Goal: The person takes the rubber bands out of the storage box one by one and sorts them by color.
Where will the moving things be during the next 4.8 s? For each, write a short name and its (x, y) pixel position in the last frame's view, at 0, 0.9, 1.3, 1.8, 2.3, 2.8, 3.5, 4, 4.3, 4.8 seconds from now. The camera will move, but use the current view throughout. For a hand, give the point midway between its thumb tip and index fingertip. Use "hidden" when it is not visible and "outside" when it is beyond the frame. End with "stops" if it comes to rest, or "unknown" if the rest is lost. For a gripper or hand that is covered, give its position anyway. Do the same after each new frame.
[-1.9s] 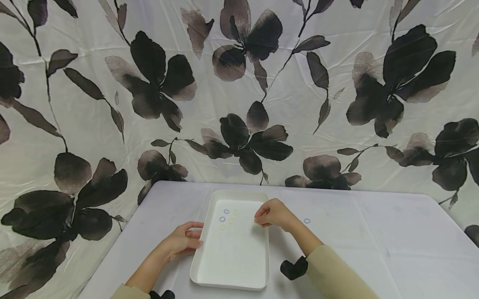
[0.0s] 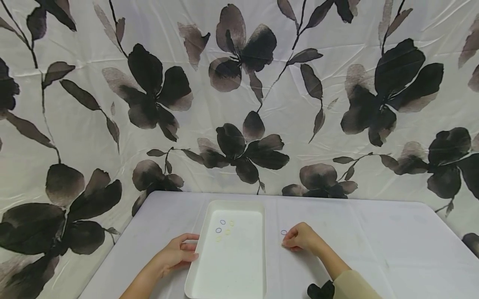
right hand: (276, 242) (272, 228) (262, 221) (248, 220) (236, 222) (229, 222) stops

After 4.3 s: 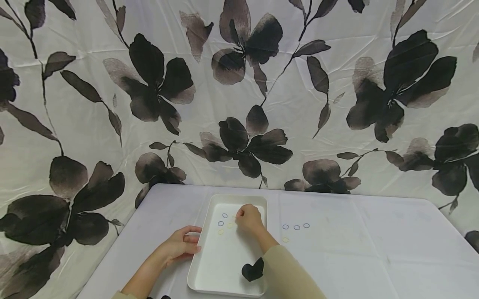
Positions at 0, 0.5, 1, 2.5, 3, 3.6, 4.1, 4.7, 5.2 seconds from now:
yellow rubber band: (236, 218) (237, 218) (238, 215) (262, 215) (273, 217) (284, 223) (291, 231) (294, 239) (294, 241)
right hand: (232, 218) (230, 216) (231, 213) (255, 213) (265, 214) (277, 221) (284, 229) (286, 238) (285, 239)

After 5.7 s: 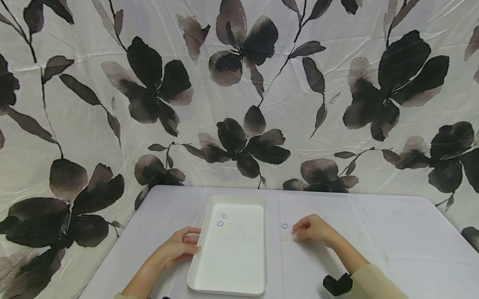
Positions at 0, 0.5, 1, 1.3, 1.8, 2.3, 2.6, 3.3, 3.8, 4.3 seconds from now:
right hand: (288, 232) (281, 218) (268, 209) (260, 206) (247, 207) (235, 213) (229, 219) (226, 225) stops

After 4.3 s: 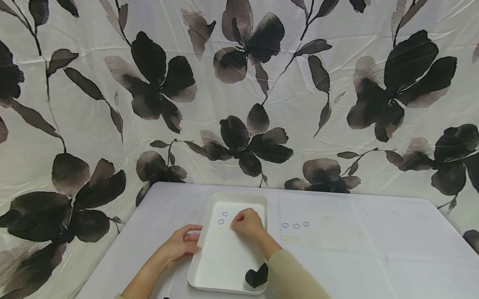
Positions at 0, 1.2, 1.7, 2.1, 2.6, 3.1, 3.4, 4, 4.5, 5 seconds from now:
yellow rubber band: (231, 226) (245, 223) (259, 222) (268, 224) (279, 231) (289, 236) (295, 237) (303, 239) stops
right hand: (226, 224) (238, 218) (252, 218) (261, 220) (271, 226) (282, 231) (286, 232) (295, 236) (296, 236) (297, 232)

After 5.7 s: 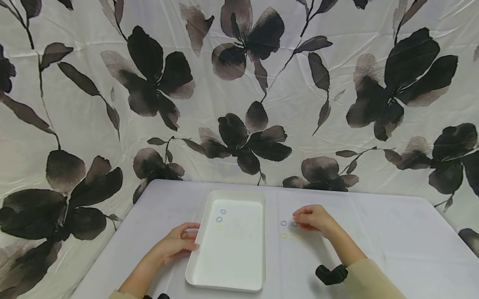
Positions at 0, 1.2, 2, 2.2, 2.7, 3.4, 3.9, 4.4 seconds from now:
right hand: (286, 216) (261, 203) (242, 206) (238, 209) (225, 218) (216, 222) (214, 225) (216, 227)

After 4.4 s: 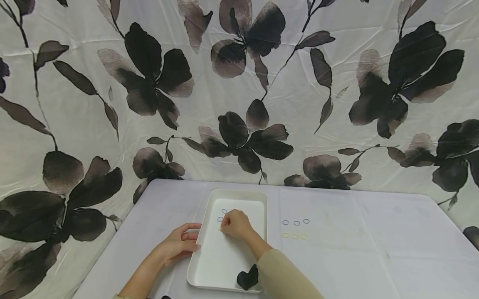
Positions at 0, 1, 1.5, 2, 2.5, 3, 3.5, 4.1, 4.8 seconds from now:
yellow rubber band: (222, 228) (229, 225) (233, 223) (240, 221) (245, 221) (252, 221) (263, 221) (273, 222) (294, 226)
right hand: (217, 227) (223, 220) (227, 220) (233, 217) (238, 216) (245, 216) (255, 217) (266, 217) (286, 222)

